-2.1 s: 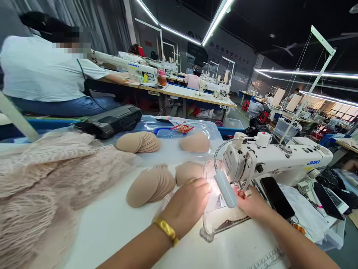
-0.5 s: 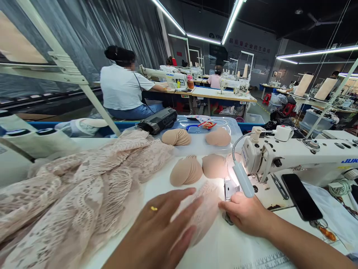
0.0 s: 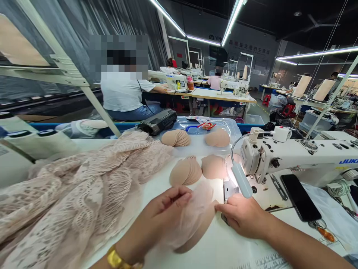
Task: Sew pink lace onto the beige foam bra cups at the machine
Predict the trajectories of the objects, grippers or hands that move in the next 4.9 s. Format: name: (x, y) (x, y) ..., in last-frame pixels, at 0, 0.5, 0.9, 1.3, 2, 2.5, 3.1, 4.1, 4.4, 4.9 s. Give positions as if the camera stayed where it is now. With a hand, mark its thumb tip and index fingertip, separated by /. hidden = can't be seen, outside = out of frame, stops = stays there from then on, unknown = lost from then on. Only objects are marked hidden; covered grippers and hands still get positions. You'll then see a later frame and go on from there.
beige foam bra cup with pink lace: (195, 217) (188, 218) (201, 200) (201, 199) (200, 201) (210, 185) (212, 185) (210, 184) (210, 182) (187, 207)
left hand: (185, 192)/(188, 200) (205, 225)/(216, 219) (228, 215)/(230, 220) (230, 207)/(229, 217) (231, 206)/(232, 216) (238, 196)/(236, 201) (235, 198)/(233, 197) unknown
right hand: (229, 213)/(217, 209) (237, 216)/(229, 217) (247, 210)/(243, 213) (246, 213)/(239, 214) (247, 211)/(238, 210) (251, 202)/(245, 204) (253, 202)/(249, 206) (252, 204)/(245, 205) (251, 202)/(247, 207) (263, 193)/(259, 194)

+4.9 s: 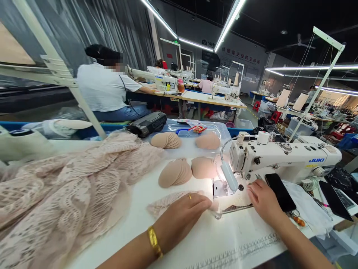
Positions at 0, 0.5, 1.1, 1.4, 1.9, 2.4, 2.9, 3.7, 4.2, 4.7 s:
beige foam bra cup with pink lace: (178, 203) (176, 212) (175, 211) (175, 211) (174, 213) (174, 213) (174, 214) (174, 216) (195, 231) (207, 247)
metal thread snips: (260, 180) (261, 182) (242, 205) (227, 216) (234, 218) (241, 220) (247, 222) (260, 213) (268, 208) (268, 208)
left hand: (201, 204)/(214, 208) (202, 214)/(216, 217) (202, 211)/(214, 211) (204, 212)/(214, 212) (203, 213)/(216, 215) (202, 214)/(215, 215) (203, 215)/(217, 215) (204, 218)/(218, 220) unknown
right hand: (248, 190)/(245, 192) (252, 192)/(252, 197) (247, 203)/(247, 207) (229, 220)/(232, 222) (250, 204)/(252, 202) (257, 207)/(256, 212) (251, 218)/(250, 224) (250, 202)/(251, 197) (221, 231)/(224, 212) (225, 229)/(222, 212)

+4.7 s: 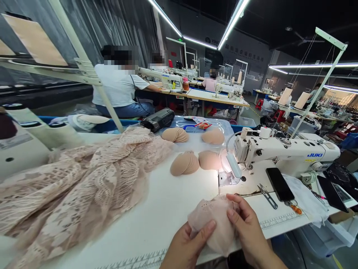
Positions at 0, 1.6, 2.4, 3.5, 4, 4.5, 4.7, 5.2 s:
beige foam bra cup with pink lace: (214, 223) (223, 221) (220, 214) (218, 203) (226, 200) (229, 210) (237, 208) (237, 206)
left hand: (215, 219)/(217, 206) (227, 230)/(227, 212) (217, 195)/(218, 193) (216, 195)/(214, 190) (214, 169)/(219, 171) (224, 214)/(226, 208) (220, 216)/(223, 212) (225, 214)/(228, 211)
right hand: (229, 209)/(226, 197) (240, 199)/(241, 192) (232, 212)/(236, 190) (227, 229)/(233, 192) (238, 181)/(235, 193) (247, 213)/(248, 217) (241, 188)/(239, 193) (237, 188)/(234, 190)

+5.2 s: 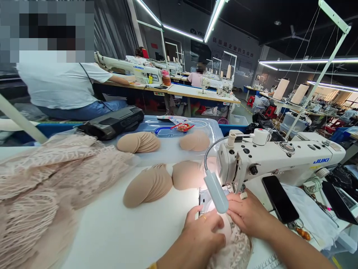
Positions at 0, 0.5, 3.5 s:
beige foam bra cup with pink lace: (229, 238) (229, 237) (211, 204)

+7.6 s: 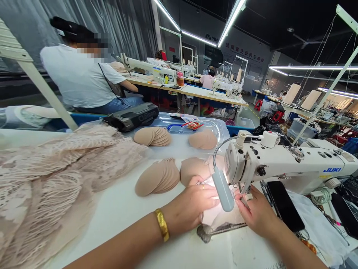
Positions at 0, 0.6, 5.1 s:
left hand: (205, 208)/(210, 212) (211, 219)/(207, 224) (50, 175)/(46, 173)
right hand: (240, 200)/(235, 200) (235, 216)/(233, 223) unknown

